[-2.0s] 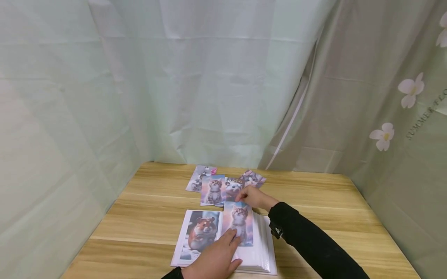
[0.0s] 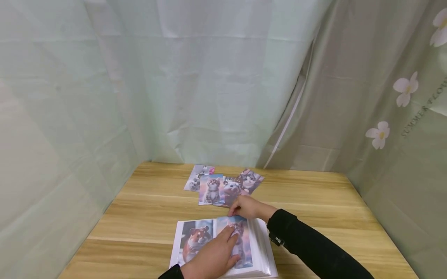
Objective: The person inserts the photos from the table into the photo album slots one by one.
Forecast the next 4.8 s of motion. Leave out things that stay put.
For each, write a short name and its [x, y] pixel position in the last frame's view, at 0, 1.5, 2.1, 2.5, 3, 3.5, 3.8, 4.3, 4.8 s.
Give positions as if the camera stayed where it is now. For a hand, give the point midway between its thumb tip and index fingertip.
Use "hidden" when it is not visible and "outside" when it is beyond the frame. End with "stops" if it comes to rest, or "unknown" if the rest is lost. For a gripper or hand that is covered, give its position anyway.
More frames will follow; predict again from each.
pastel sitting kitten photo: [235, 241] [236, 238] [236, 237] [236, 237] [236, 237] [236, 236] [235, 234] [226, 221] hidden
left hand: [231, 247] [233, 254] [233, 253] [233, 253] [233, 252] [234, 249] [233, 246] [221, 234] [188, 235]
right hand: [222, 216] [226, 213] [227, 212] [228, 212] [227, 212] [229, 208] [233, 204] [241, 198] [246, 198]

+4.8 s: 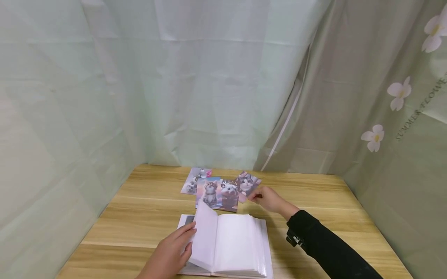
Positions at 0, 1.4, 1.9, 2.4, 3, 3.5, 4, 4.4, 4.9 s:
gray and white cat photo: [245, 185] [245, 185] [245, 185] [245, 185] [245, 187] [246, 186] [249, 183] [255, 177] [251, 167]
left hand: [185, 238] [189, 260] [219, 262] [221, 261] [225, 260] [224, 258] [225, 260] [222, 258] [199, 255]
right hand: [243, 200] [249, 198] [248, 183] [251, 169] [249, 180] [247, 185] [255, 175] [261, 166] [260, 157]

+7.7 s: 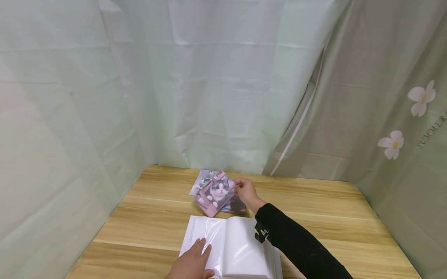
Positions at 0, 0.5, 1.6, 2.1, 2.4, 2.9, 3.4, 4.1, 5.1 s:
gray and white cat photo: [216, 194] [219, 201] [212, 215] [211, 223] [210, 228] [209, 231] [210, 231] [207, 241] [206, 243]
right hand: [226, 187] [227, 190] [215, 198] [214, 207] [213, 211] [211, 210] [209, 210] [206, 218] [210, 217]

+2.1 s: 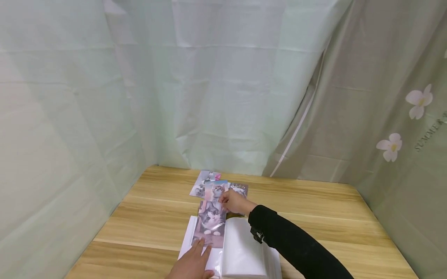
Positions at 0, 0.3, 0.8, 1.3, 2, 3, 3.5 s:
gray and white cat photo: [211, 223] [210, 228] [209, 231] [210, 231] [207, 240] stops
right hand: [214, 207] [213, 211] [211, 210] [209, 210] [206, 219] [210, 217] [230, 189]

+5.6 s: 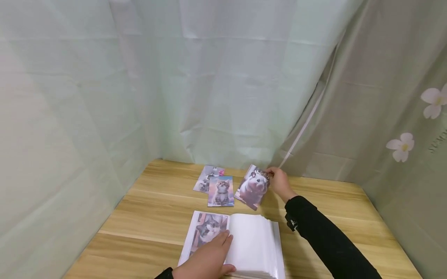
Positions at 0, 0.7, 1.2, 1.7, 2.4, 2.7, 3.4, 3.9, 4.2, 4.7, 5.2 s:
photo of white animal with crown: [252, 188] [247, 183] [244, 188] [247, 190] [251, 187] [251, 188] [250, 191] [251, 196] [249, 196] stops
left hand: [226, 255] [240, 256] stops
right hand: [261, 175] [259, 173] [255, 178] [258, 181] [262, 177] [261, 179] [261, 181] [258, 181] [253, 178] [248, 176] [247, 179]

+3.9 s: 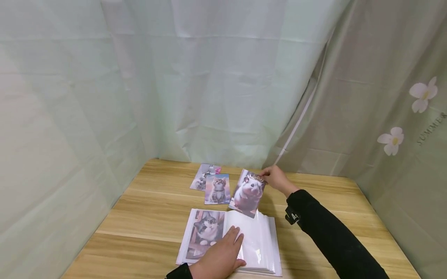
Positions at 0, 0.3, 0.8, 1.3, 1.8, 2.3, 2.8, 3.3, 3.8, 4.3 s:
photo of white animal with crown: [247, 193] [246, 193] [244, 193] [244, 195] [243, 202] [242, 211] [243, 216] [242, 222] stops
right hand: [254, 178] [249, 175] [244, 173] [243, 176] [241, 182] [240, 190] [241, 197] [241, 202] [236, 201] [232, 202]

